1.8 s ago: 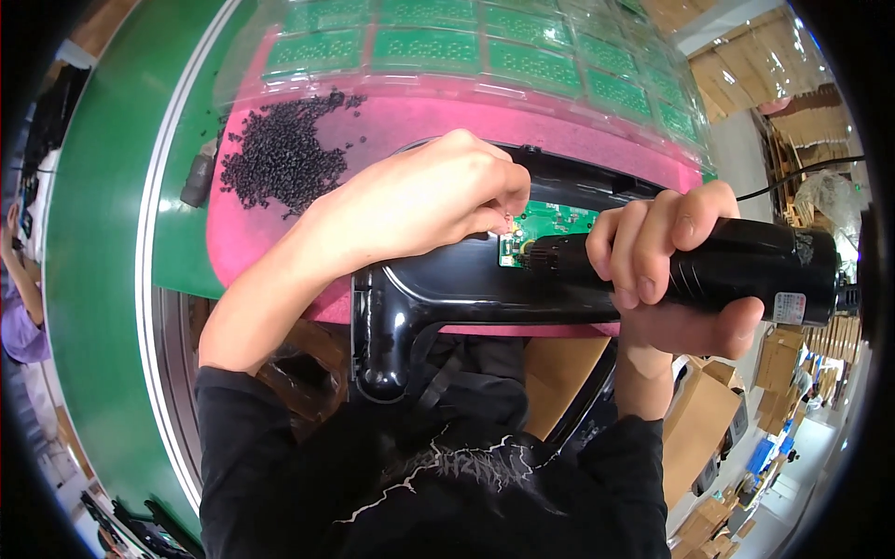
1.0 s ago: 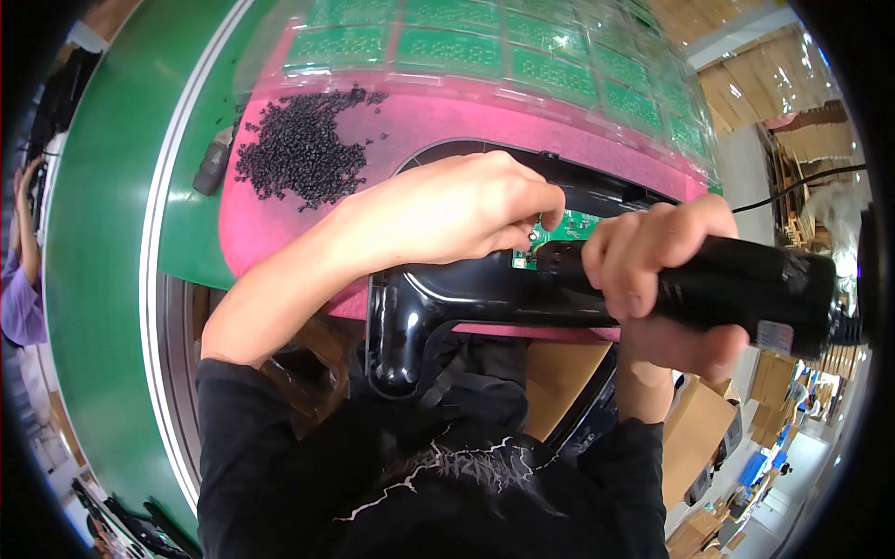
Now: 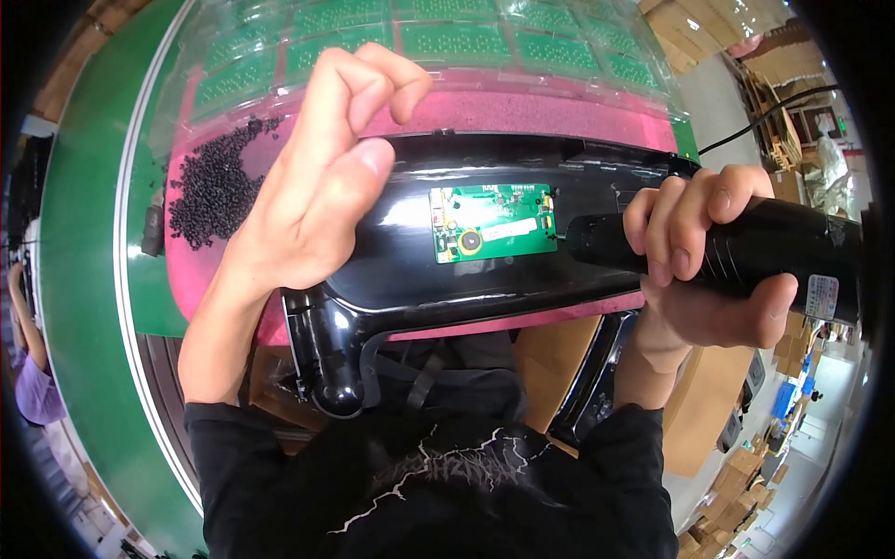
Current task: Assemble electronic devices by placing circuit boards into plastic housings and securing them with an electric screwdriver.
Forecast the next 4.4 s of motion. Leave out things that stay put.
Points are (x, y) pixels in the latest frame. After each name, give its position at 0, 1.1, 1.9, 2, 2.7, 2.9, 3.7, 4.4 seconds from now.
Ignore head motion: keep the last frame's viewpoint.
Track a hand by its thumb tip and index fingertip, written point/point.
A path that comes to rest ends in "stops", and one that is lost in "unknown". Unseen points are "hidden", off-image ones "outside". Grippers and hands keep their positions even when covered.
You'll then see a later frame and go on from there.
black electric screwdriver: (720, 252) (680, 290) (714, 230) (709, 227) (623, 121) (608, 107) stops
black plastic housing: (492, 245) (492, 245) (492, 245) (492, 245) (352, 113) (73, 285) (67, 325) (64, 358)
green circuit board: (492, 222) (492, 222) (492, 222) (492, 222) (224, 246) (43, 236) (52, 310) (69, 368)
black plastic housing: hidden hidden hidden hidden hidden hidden (706, 362) (491, 260)
left hand: (385, 162)/(376, 112) (459, 266)/(463, 233) (408, 142)/(422, 103) (403, 142)/(415, 103) (99, 273)/(93, 245) (61, 322)/(50, 304) (89, 262)/(67, 209) (389, 201)/(398, 176)
right hand: (805, 312)/(721, 196) (797, 421)/(778, 265) (769, 259)/(673, 178) (767, 263)/(668, 174) (776, 310)/(788, 309) (671, 312)/(681, 311) (692, 365)/(691, 373) outside

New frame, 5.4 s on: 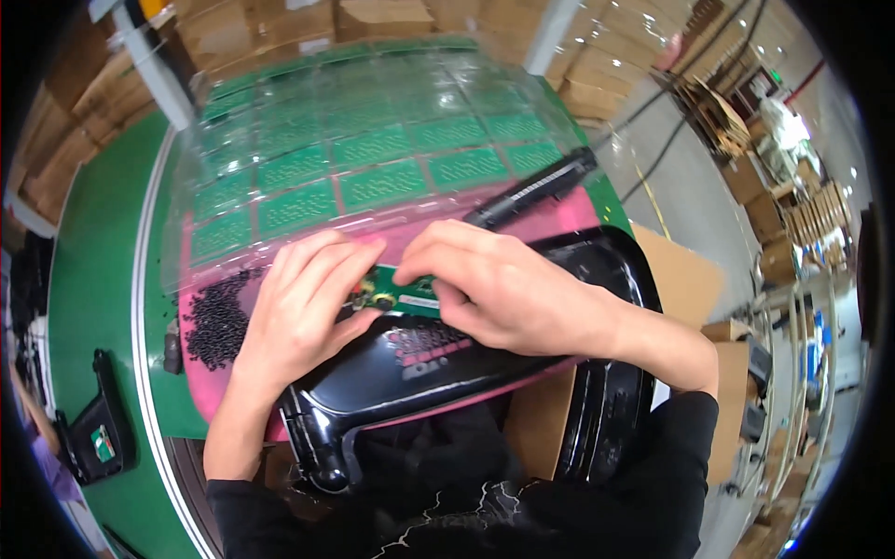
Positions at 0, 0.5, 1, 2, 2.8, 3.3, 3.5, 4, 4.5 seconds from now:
black electric screwdriver: (531, 190) (531, 190) (531, 190) (531, 190) (508, 165) (508, 284) (507, 302) (530, 395) (499, 410)
green circuit board: (399, 293) (460, 377) (445, 341) (439, 333) (450, 321) (431, 328) stops
left hand: (365, 311)/(377, 241) (398, 401)/(417, 334) (389, 374)/(388, 314) (382, 374)/(385, 315) (405, 343)/(383, 302) (393, 346)/(401, 344) (390, 344)/(392, 332) (382, 341)/(389, 331) (393, 355)/(398, 347)
right hand: (446, 295)/(419, 272) (521, 362)/(514, 346) (494, 362)/(478, 302) (486, 347)/(463, 285) (503, 131)/(491, 122) (653, 235)/(537, 218) (657, 280)/(551, 248) (637, 476)/(620, 399) (559, 510)/(552, 433)

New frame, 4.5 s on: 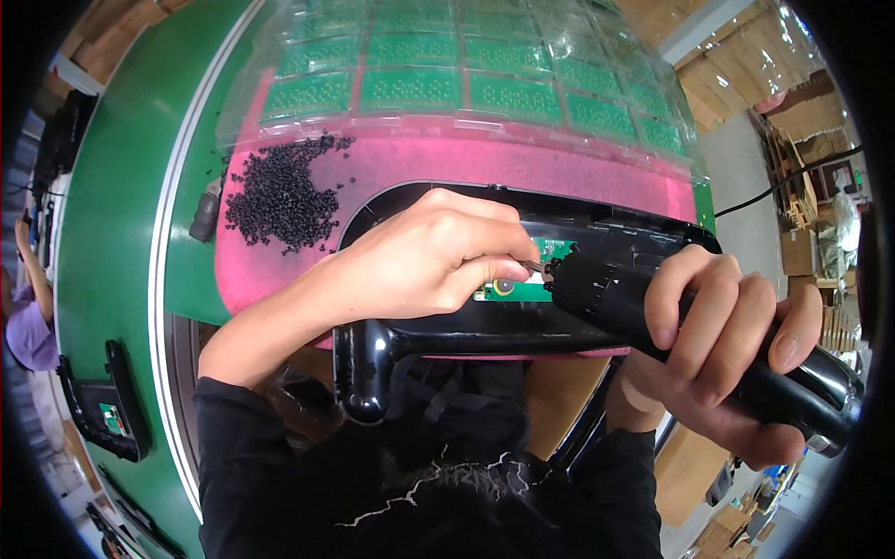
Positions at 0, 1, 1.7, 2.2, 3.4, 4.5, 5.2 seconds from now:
black electric screwdriver: (706, 331) (682, 293) (638, 368) (636, 394) (577, 372) (600, 383) (610, 421)
left hand: (517, 270)/(527, 260) (490, 303)/(493, 287) (504, 311)/(508, 293) (503, 311)/(507, 293) (486, 286)/(492, 274) (486, 309)/(483, 292) (482, 334)/(481, 313)
right hand: (767, 474)/(787, 349) (707, 305)/(665, 246) (728, 454)/(717, 371) (691, 499)/(710, 426) (634, 461)/(613, 362) (681, 441)/(651, 374) (666, 514)/(670, 430)

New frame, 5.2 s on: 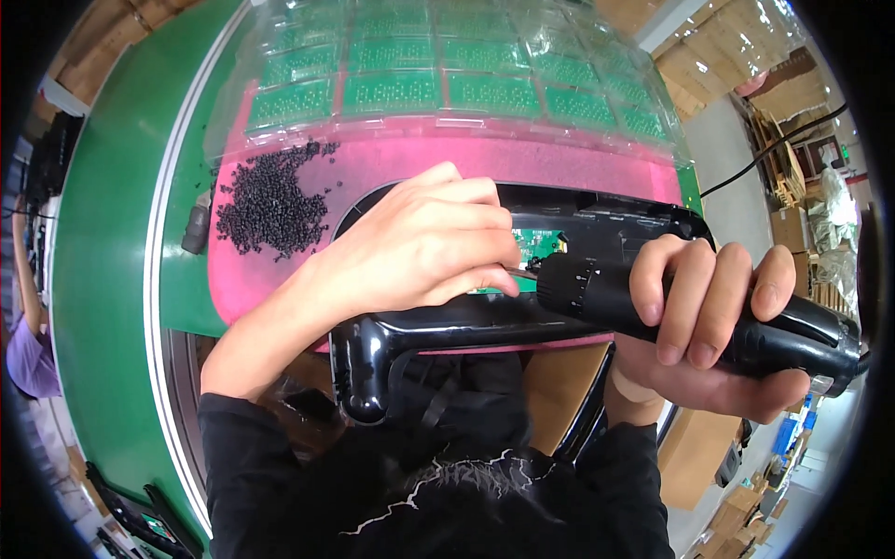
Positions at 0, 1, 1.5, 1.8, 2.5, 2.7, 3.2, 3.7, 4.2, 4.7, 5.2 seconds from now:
black electric screwdriver: (699, 316) (656, 265) (646, 262) (676, 295) (714, 286) (710, 290) (730, 248) (715, 219) (643, 151) stops
black plastic housing: (520, 277) (520, 277) (520, 277) (520, 277) (520, 277) (520, 277) (520, 277) (520, 277) (539, 287) (95, 263) (72, 203)
green circuit board: (520, 260) (520, 260) (520, 260) (520, 260) (520, 260) (520, 260) (520, 260) (520, 260) (521, 283) (79, 208) hidden
left hand: (504, 285)/(498, 259) (498, 215)/(473, 211) (487, 234)/(482, 214) (494, 270)/(488, 251) (513, 288)/(509, 259) (504, 293)/(508, 266) (443, 187)/(457, 143) (429, 191)/(445, 158) (442, 219)/(436, 204) (60, 284)/(52, 260) (70, 295)/(47, 286)
right hand: (798, 411)/(771, 296) (706, 325)/(618, 226) (661, 310)/(574, 206) (719, 333)/(636, 248) (835, 344)/(789, 237) (831, 352)/(785, 246) (789, 245)/(713, 187) (731, 187)/(658, 162) (767, 188)/(747, 169) (667, 384)/(681, 379) (593, 412)/(606, 410)

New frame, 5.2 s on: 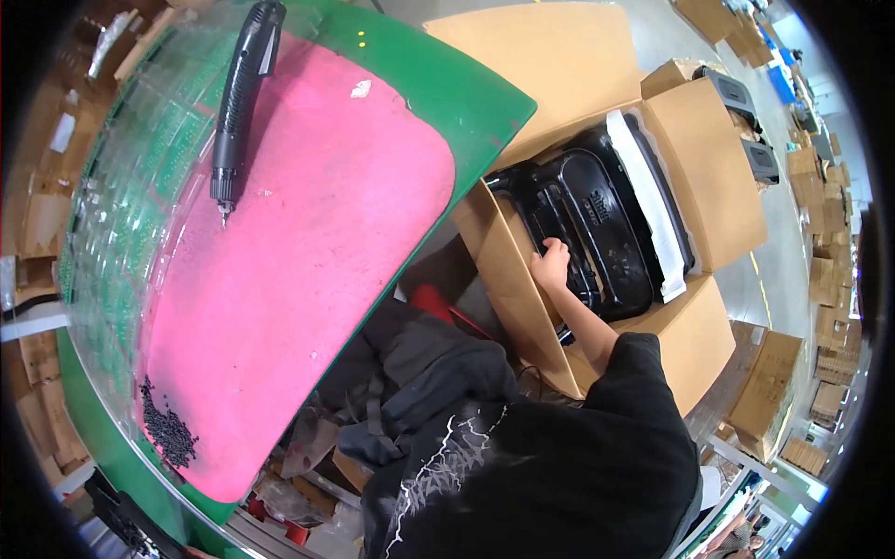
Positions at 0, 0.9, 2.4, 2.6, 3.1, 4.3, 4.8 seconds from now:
black plastic housing: (133, 524) (111, 501) (201, 557) stops
black plastic housing: (552, 245) (573, 266) (273, 309) (289, 303) (279, 294) stops
green circuit board: hidden hidden hidden hidden (97, 299) (227, 328) (234, 312)
left hand: (183, 556)/outside (124, 517)/(111, 495) (207, 324)/(198, 320) (223, 329)/(209, 314) (148, 337)/(109, 328) (231, 380)/(193, 321) (242, 363)/(202, 316)
right hand: (537, 254)/(547, 241) (561, 270)/(574, 274) (117, 251)/(102, 248) (104, 277)/(96, 261) (95, 295)/(85, 294) (279, 320)/(234, 275) (279, 287)/(231, 260)

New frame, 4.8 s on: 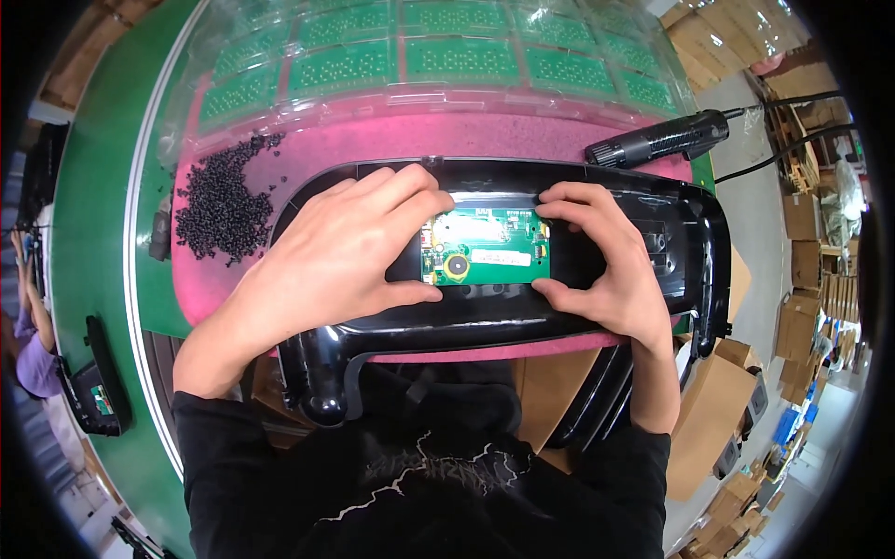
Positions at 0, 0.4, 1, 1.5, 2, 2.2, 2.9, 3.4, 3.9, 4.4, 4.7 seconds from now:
black electric screwdriver: (660, 141) (660, 141) (660, 141) (657, 90) (621, 139) (644, 178) (645, 194) (708, 249) (741, 305) (725, 296) (722, 291)
green circuit board: (485, 246) (481, 254) (463, 232) (463, 232) (463, 232) (463, 232) (463, 232) (479, 221) (379, 140) (404, 143) (408, 142)
left hand: (418, 289)/(445, 206) (417, 301)/(442, 214) (372, 209)/(369, 155) (269, 160)/(283, 150) (395, 199)/(401, 179) (400, 194)/(408, 169) (432, 219)/(450, 160) (438, 246)/(462, 178) (298, 122)/(410, 176) (343, 112)/(423, 143) (352, 111)/(438, 145)
right hand: (550, 282)/(551, 214) (550, 289)/(547, 220) (678, 192)/(692, 151) (671, 64)/(693, 54) (760, 74)/(677, 28) (839, 180)/(749, 61) (827, 313)/(778, 111) (817, 311)/(794, 221) (816, 333)/(805, 285) (801, 328)/(793, 274) (795, 326)/(785, 273)

